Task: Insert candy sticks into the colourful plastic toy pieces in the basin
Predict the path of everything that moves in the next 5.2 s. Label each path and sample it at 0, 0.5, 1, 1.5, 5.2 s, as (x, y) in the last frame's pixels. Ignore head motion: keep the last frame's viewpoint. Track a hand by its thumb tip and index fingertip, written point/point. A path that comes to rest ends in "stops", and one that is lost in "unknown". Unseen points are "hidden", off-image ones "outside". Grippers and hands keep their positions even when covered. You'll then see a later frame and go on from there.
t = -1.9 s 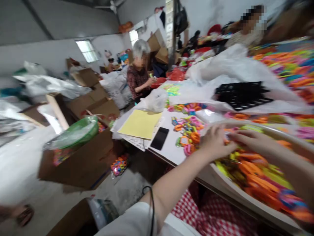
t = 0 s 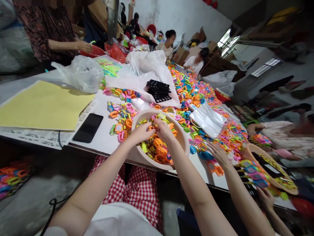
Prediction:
orange plastic toy piece: (151, 128) (150, 129) (150, 130) (118, 123) hidden
left hand: (154, 129)/(152, 132) (156, 130)/(154, 131) (154, 131)/(154, 132) (121, 120)/(118, 119) unknown
right hand: (190, 149)/(188, 146) (155, 120)/(159, 124) (155, 120)/(159, 126) (152, 120)/(156, 125) unknown

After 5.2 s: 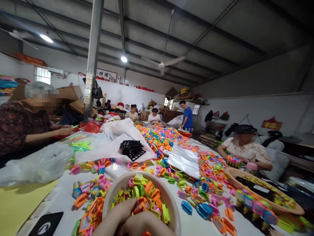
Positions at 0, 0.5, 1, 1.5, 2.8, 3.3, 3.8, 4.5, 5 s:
yellow plastic toy piece: hidden hidden hidden (137, 180) (116, 193) (120, 194) (119, 197) (119, 196) (118, 199)

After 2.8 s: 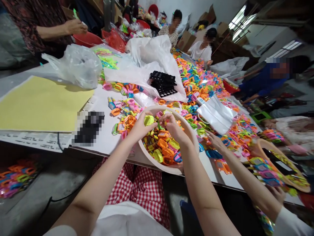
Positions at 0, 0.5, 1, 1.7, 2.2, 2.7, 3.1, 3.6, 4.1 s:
yellow plastic toy piece: (149, 120) (153, 122) (152, 125) (153, 124) (152, 126) (151, 127) (131, 115) hidden hidden
left hand: (156, 123)/(152, 116) (156, 123)/(156, 118) (160, 127)/(158, 123) (160, 126)/(157, 122) (159, 127)/(157, 122) (157, 127)/(156, 124) (136, 116)/(134, 109) (153, 118)/(152, 111) (153, 124)/(156, 128)
right hand: (164, 124)/(162, 120) (163, 124)/(165, 122) (162, 124)/(164, 121) (163, 121)/(163, 121) (161, 124)/(163, 122) (157, 125)/(160, 123) (147, 140)/(147, 137) (151, 137)/(150, 136) (164, 116)/(166, 116)

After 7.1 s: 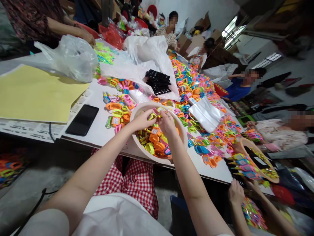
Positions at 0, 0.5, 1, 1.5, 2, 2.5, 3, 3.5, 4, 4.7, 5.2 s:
yellow plastic toy piece: (153, 115) (152, 116) (152, 117) (153, 119) (153, 119) (154, 121) (155, 122) (126, 106) hidden hidden hidden
yellow plastic toy piece: hidden hidden hidden hidden hidden (161, 110) (161, 110) (161, 110) (161, 110) (161, 111) (146, 110)
left hand: (156, 119)/(155, 119) (156, 119)/(158, 117) (158, 120)/(156, 119) (157, 122)/(159, 119) (159, 123)/(160, 120) (159, 124)/(156, 123) (158, 125)/(158, 125) (131, 107)/(127, 108) (141, 108)/(144, 108) (150, 120)/(152, 117) (148, 111)/(145, 107)
right hand: (160, 112)/(156, 113) (161, 112)/(159, 113) (163, 112)/(164, 115) (160, 110)/(163, 116) (161, 110)/(162, 116) (165, 114)/(165, 118) (165, 114)/(166, 120) (148, 128)/(145, 130) (146, 128)/(143, 129) (161, 114)/(162, 110) (153, 115)/(149, 112)

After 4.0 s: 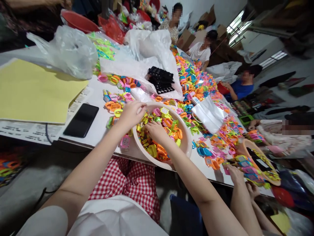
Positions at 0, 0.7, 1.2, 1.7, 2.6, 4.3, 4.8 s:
yellow plastic toy piece: (164, 111) (164, 111) (150, 112) (126, 99) hidden hidden hidden
green plastic toy piece: (157, 119) (157, 119) (157, 119) (157, 119) (149, 114) (152, 120) (152, 121)
left hand: (145, 108)/(147, 108) (153, 121)/(156, 118) (152, 112)/(148, 107) (132, 102)/(126, 95) (160, 115)/(158, 109) (162, 120)/(156, 114) (161, 121)/(158, 115)
right hand: (148, 130)/(145, 130) (164, 114)/(165, 110) (157, 117)/(153, 113) (160, 117)/(162, 119) (161, 119)/(161, 111) (167, 112)/(163, 113) (168, 111)/(161, 112)

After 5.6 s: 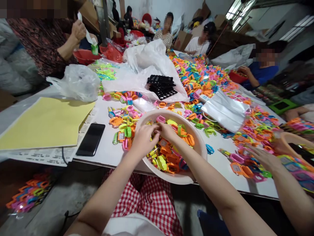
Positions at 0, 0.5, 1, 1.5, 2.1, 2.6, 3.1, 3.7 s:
green plastic toy piece: (138, 132) (128, 133) stops
pink plastic toy piece: (161, 119) (158, 123) (155, 127) (150, 130) (151, 131) (150, 131) (153, 132) (154, 134)
candy stick: hidden hidden hidden (159, 128) (167, 126) (170, 128) (170, 130) (161, 133)
left hand: (155, 132)/(157, 126) (155, 134)/(156, 128) (155, 130)/(153, 124) (153, 130)/(153, 132) (155, 129)/(153, 133) (155, 130)/(153, 132) (156, 132)/(153, 131) (157, 131)/(155, 134)
right hand: (157, 131)/(156, 128) (156, 117)/(157, 114) (158, 124)/(155, 128) (162, 125)/(163, 124) (161, 126)/(162, 126) (160, 125)/(163, 130) (163, 122)/(164, 129) (164, 123)/(160, 129)

